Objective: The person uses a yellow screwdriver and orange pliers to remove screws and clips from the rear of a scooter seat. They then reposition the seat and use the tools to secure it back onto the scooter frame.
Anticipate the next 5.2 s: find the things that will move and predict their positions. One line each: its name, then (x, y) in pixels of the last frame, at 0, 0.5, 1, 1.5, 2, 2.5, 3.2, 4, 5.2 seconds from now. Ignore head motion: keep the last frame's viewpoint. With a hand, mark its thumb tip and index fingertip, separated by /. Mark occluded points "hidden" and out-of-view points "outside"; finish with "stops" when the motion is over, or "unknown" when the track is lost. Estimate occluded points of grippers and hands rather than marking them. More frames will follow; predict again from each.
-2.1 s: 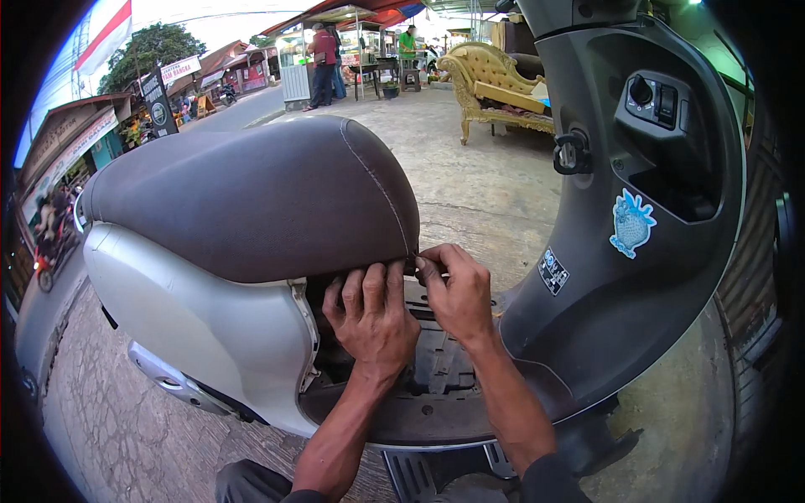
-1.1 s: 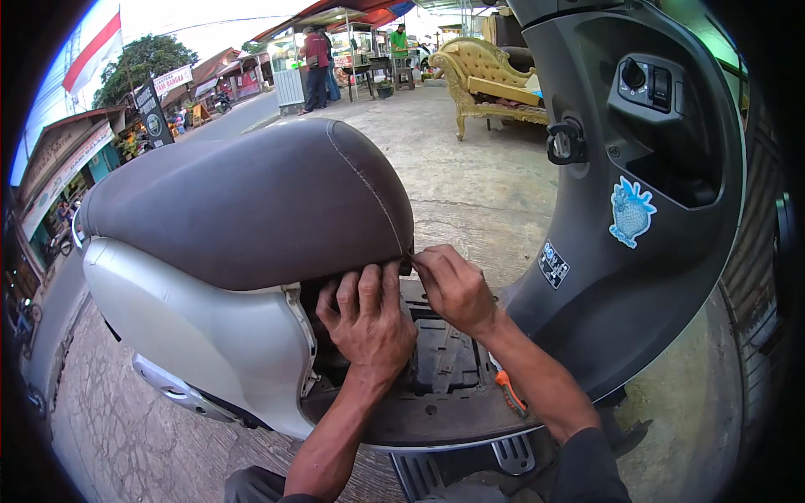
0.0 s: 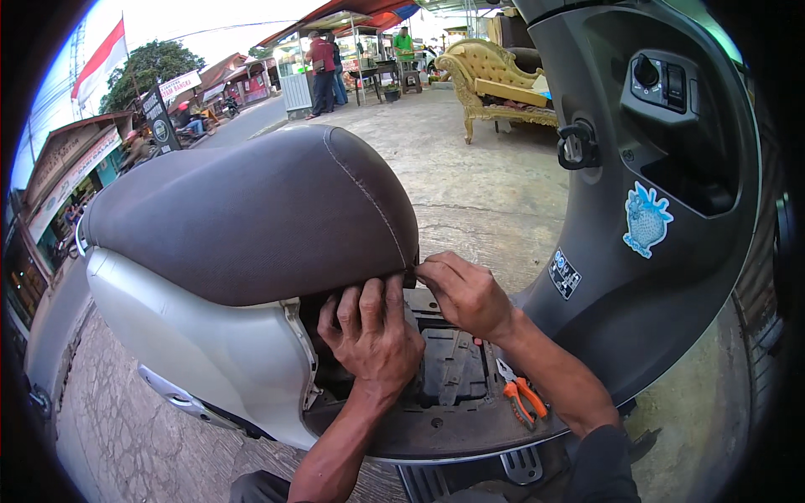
orange-handled pliers: (518, 392) (518, 392) hidden hidden hidden (507, 385) (455, 343) (407, 314) (394, 268)
left hand: (389, 318)/(395, 276) (386, 315)/(392, 274) (387, 307)/(386, 274) (389, 310)/(394, 275) (393, 322)/(399, 282) (403, 335)/(404, 283) (401, 328)/(404, 283) (405, 319)/(409, 285) (404, 320)/(410, 282)
right hand: (429, 280)/(422, 267) (421, 272)/(420, 265) (409, 272)/(408, 266) (425, 271)/(420, 261) (422, 267)/(423, 265) (508, 418)/(535, 385) (491, 381)/(483, 361) (460, 359)/(460, 351) (481, 320)/(485, 310)

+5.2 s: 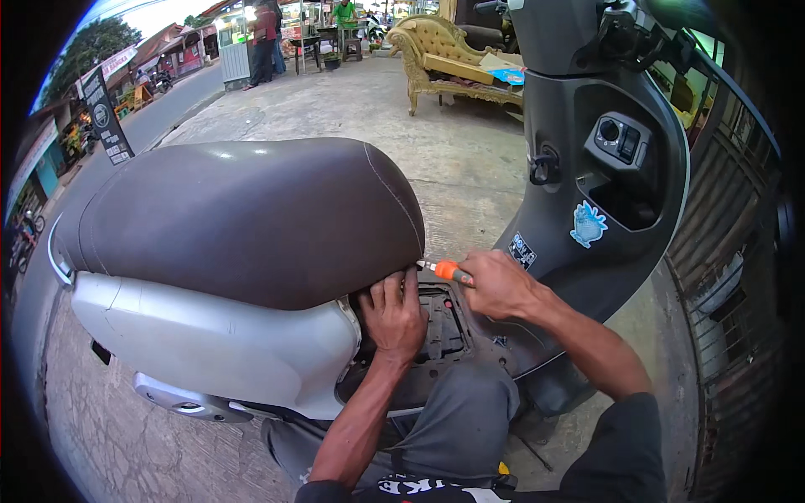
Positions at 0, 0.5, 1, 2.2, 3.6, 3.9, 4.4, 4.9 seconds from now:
orange-handled pliers: (448, 270) (467, 285) (448, 278) (455, 278) (458, 280) (476, 276) (515, 430) hidden
left hand: (404, 295)/(410, 265) (404, 298)/(410, 269) (401, 296)/(407, 267) (405, 295)/(410, 266) (397, 294)/(403, 263) (401, 296)/(408, 264) (419, 353)/(430, 328) (430, 372)/(441, 355)
right hand: (465, 290)/(466, 282) (489, 310)/(474, 301) (466, 299)/(464, 292) (465, 299)/(473, 295) (459, 272)/(460, 301) (473, 278)/(478, 301) (509, 437)/(507, 437) (479, 469)/(480, 475)

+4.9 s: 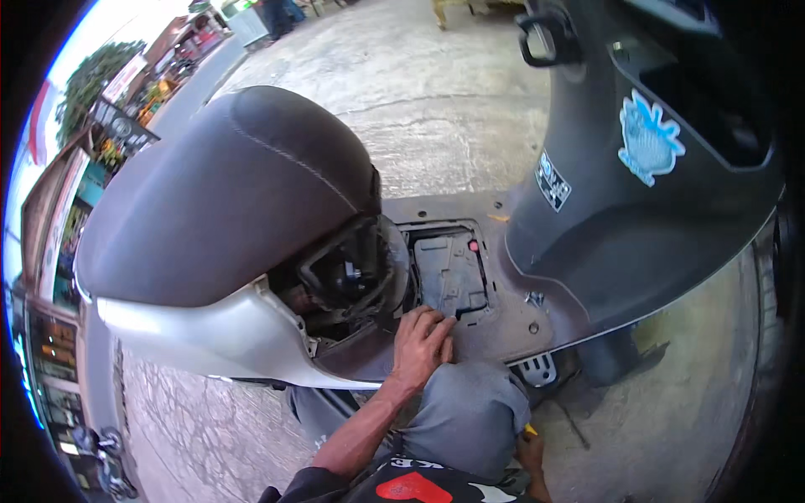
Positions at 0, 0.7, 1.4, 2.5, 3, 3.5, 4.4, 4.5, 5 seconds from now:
yellow-handled screwdriver: (530, 430) (538, 430) (423, 313) (416, 289) (448, 271) (439, 285) (438, 297) (436, 295) (435, 272)
left hand: (442, 337)/(453, 318) (442, 239)/(453, 223) (392, 215)/(399, 196) (397, 217)/(408, 196) (397, 216)/(408, 198) (392, 219)/(402, 200) (388, 224)/(402, 209) (389, 227)/(405, 214) (382, 222)/(397, 213)
right hand: (512, 436)/(513, 441) (527, 439)/(536, 432) (473, 326)/(468, 288) (450, 311)/(457, 284) (468, 280)/(465, 241) (451, 291)/(446, 257) (440, 290)/(429, 265) (440, 289)/(428, 266) (430, 260)/(412, 239)

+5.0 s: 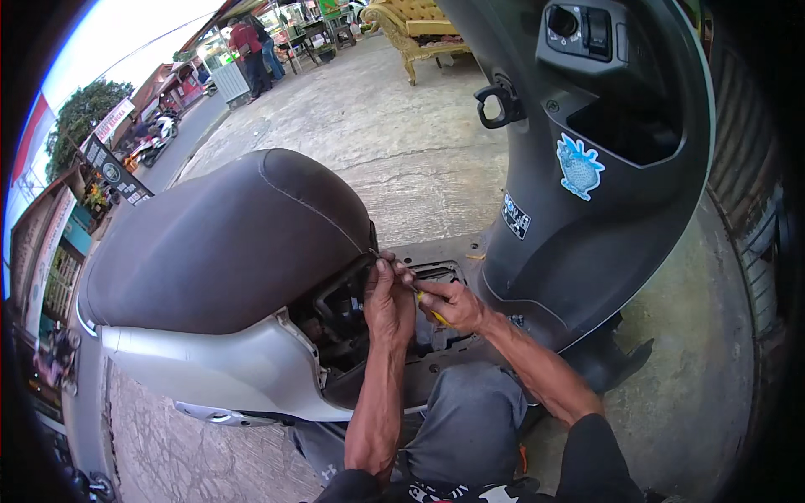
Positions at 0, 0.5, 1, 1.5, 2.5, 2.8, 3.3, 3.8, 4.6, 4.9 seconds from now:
yellow-handled screwdriver: (425, 302) (473, 288) (443, 282) (454, 279) (410, 255) (393, 268) (384, 291) (385, 330) (378, 305) (368, 328)
left hand: (378, 262)/(390, 254) (391, 281)/(380, 266) (384, 280)/(358, 260) (372, 285)/(353, 257) (376, 266)/(389, 249) (371, 261)/(385, 250) (383, 250)/(387, 240) (382, 250)/(391, 231) (390, 294)/(362, 262) (382, 316)/(368, 288)
right hand: (420, 293)/(403, 277) (459, 289)/(450, 271) (445, 290)/(433, 271) (448, 281)/(436, 264) (438, 260)/(431, 248) (408, 277)/(418, 263) (388, 313)/(408, 310) (387, 304)/(380, 310) (509, 447)/(525, 438) (519, 446)/(532, 444)

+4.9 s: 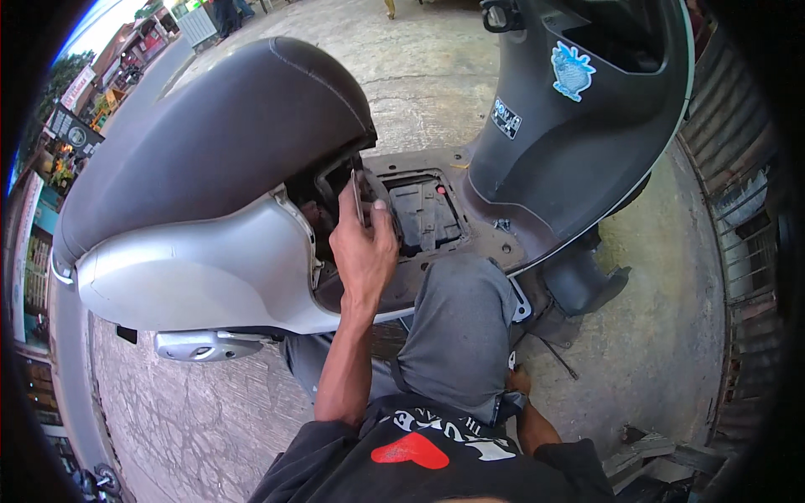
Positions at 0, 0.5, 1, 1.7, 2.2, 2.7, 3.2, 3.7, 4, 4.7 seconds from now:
orange-handled pliers: hidden (549, 329) (390, 183) (379, 179) (382, 173) (414, 156) (400, 114) (407, 120) (394, 202) (428, 145)
yellow-handled screwdriver: (362, 219) (377, 329) (384, 339) (395, 333) (403, 337) (369, 350) (379, 346) (375, 335) (387, 324) (410, 364)
left hand: (378, 204)/(361, 179) (388, 306)/(397, 301) (399, 328)/(406, 323) (403, 329)/(409, 325) (413, 332)/(417, 328) (378, 340)/(379, 339) (389, 339)/(394, 334) (389, 328)/(394, 324) (402, 319)/(406, 315) (422, 356)/(421, 356)
right hand: (503, 368)/(514, 367) (553, 352)/(545, 320) (407, 168)/(373, 171) (403, 168)/(366, 166) (389, 168)/(372, 166) (433, 179)/(418, 170) (442, 101)/(419, 97) (437, 118)/(418, 104) (474, 237)/(468, 216) (403, 172)/(405, 165)

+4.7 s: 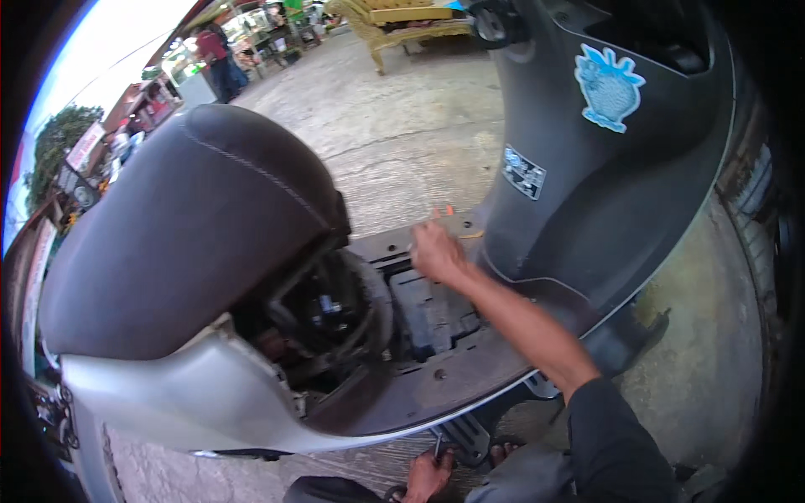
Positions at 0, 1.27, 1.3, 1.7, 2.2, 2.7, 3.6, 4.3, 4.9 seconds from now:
yellow-handled screwdriver: (436, 453) (503, 411) (504, 414) (495, 410) (484, 405) stops
dark gray plastic cover panel: (625, 340) (662, 376) (668, 380) (635, 435) (511, 207) (410, 254) (340, 318) (356, 299) (357, 293)
left hand: (449, 452)/(449, 450) (540, 425)/(537, 410) (549, 425)/(545, 408) outside/(532, 467) (445, 392)/(450, 347) (415, 346)/(403, 314) (322, 401)/(297, 406) (320, 384)/(306, 394) (340, 401)/(273, 431)
right hand: (416, 247)/(418, 238) (681, 399)/(698, 389) (688, 415)/(704, 404) unknown

